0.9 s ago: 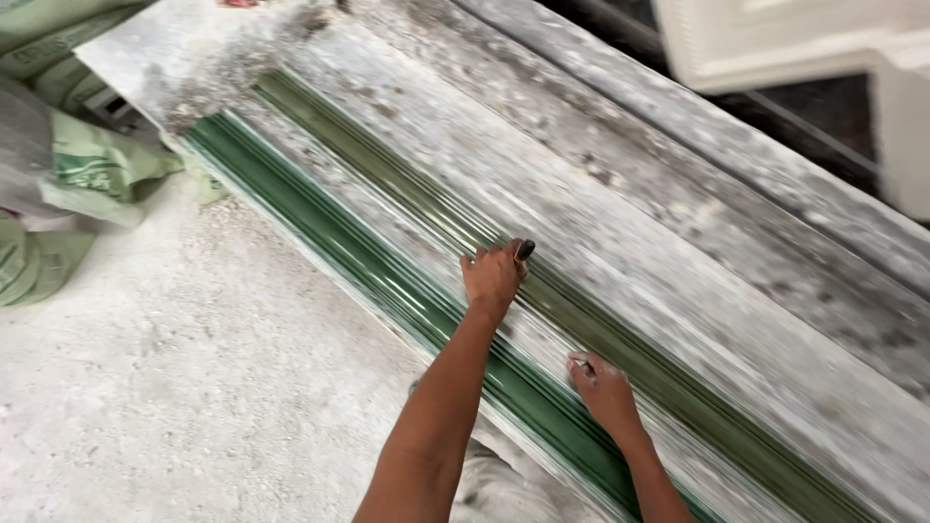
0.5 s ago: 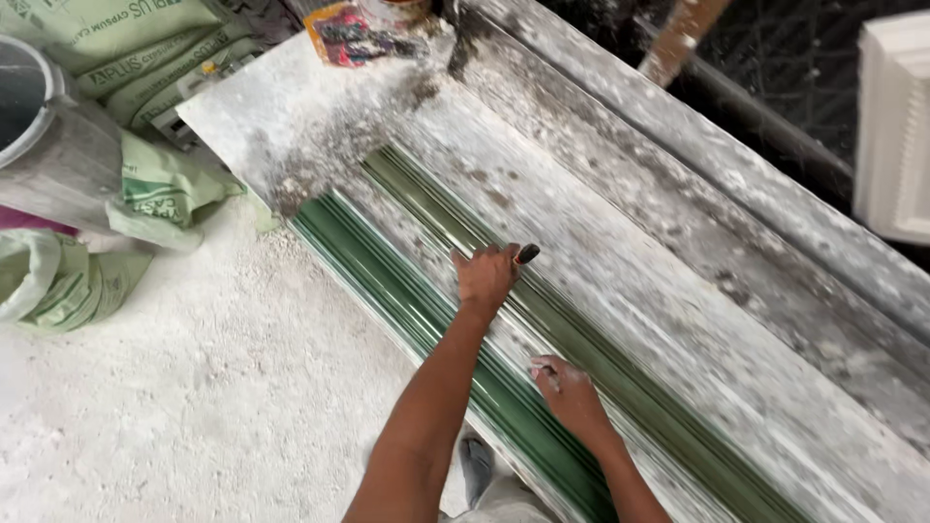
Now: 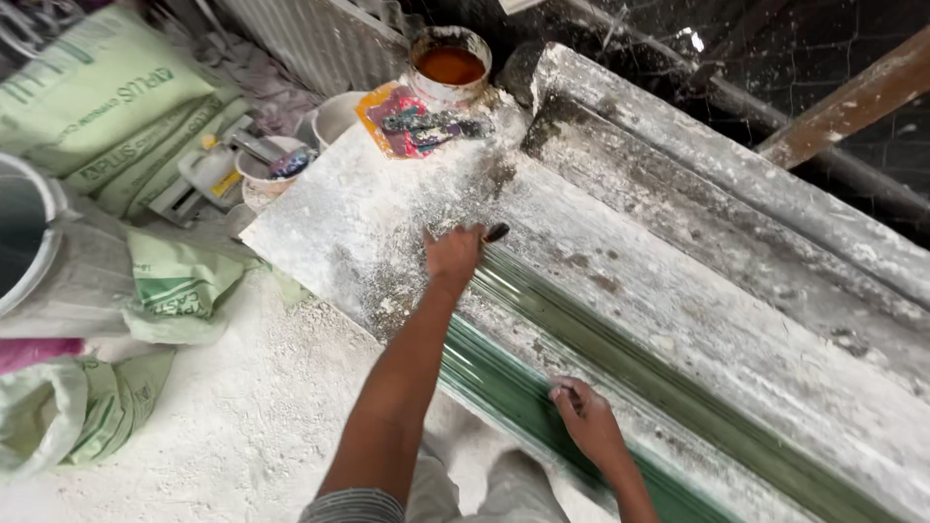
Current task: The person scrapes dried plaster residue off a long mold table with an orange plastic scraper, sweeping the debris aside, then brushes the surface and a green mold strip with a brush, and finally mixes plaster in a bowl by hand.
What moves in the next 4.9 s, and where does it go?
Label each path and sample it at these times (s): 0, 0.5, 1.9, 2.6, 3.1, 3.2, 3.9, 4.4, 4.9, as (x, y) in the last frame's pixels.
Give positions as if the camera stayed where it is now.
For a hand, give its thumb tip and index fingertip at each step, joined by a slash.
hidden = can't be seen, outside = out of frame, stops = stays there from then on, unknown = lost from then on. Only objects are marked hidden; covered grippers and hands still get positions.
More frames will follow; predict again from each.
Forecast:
paintbrush with wooden handle: (491, 235) (466, 232) (469, 54) stops
plaster-coated orange mixing bowl: (339, 118) (339, 118) (358, 128) (307, 111) (304, 172) (317, 182) (320, 200) stops
small black flexible plastic cup: hidden hidden (360, 142) (303, 122) (292, 182) (308, 192) (316, 180) (361, 203) (365, 206)
left hand: (475, 241)/(478, 230) (472, 249)/(472, 240) (322, 145)/(314, 153) (286, 153)/(296, 158) (268, 223)/(276, 230) (292, 240)/(302, 245) (307, 194)/(294, 159) (336, 173)/(351, 170) (352, 174)/(360, 187)
right hand: (560, 394)/(557, 385) (500, 335)/(499, 332) (445, 212)/(470, 200) (444, 211)/(468, 198) (370, 140)/(381, 130) (339, 171)/(360, 147) (325, 188)/(348, 153) (387, 185)/(390, 199) (400, 181)/(368, 189)

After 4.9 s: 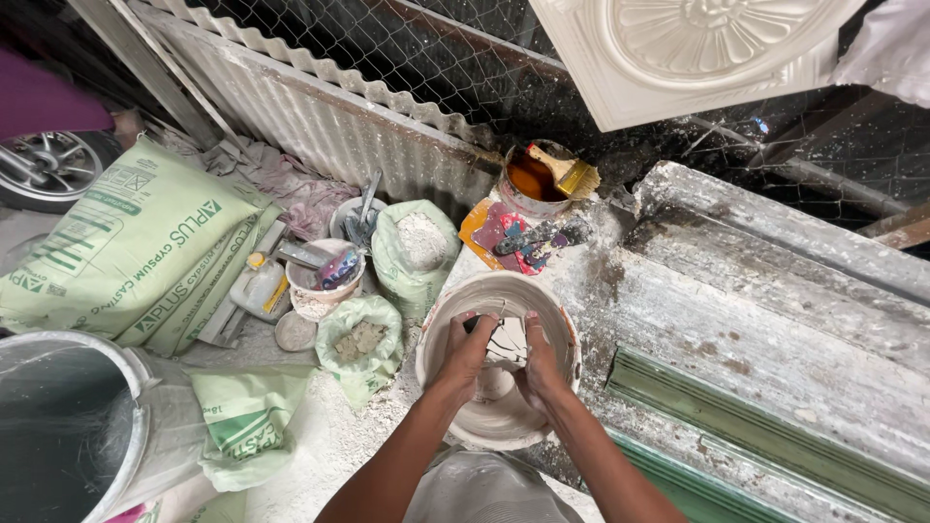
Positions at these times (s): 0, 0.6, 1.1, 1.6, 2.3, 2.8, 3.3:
plaster-coated orange mixing bowl: (497, 365) (497, 365) (497, 365) (497, 365) (494, 370) (528, 352) (485, 292)
small black flexible plastic cup: (500, 340) (496, 325) (503, 327) (504, 320) (448, 248) hidden hidden
left hand: (491, 316)/(477, 314) (512, 341)/(473, 310) (496, 329)/(479, 292) (483, 301)/(485, 285) (424, 237)/(436, 243) (442, 286)/(451, 294) (377, 285)/(415, 278)
right hand: (535, 312)/(496, 321) (513, 339)/(522, 322) (525, 338)/(507, 312) (533, 311)/(504, 313) (564, 337)/(576, 302) (587, 363)/(570, 358) (520, 304)/(495, 304)

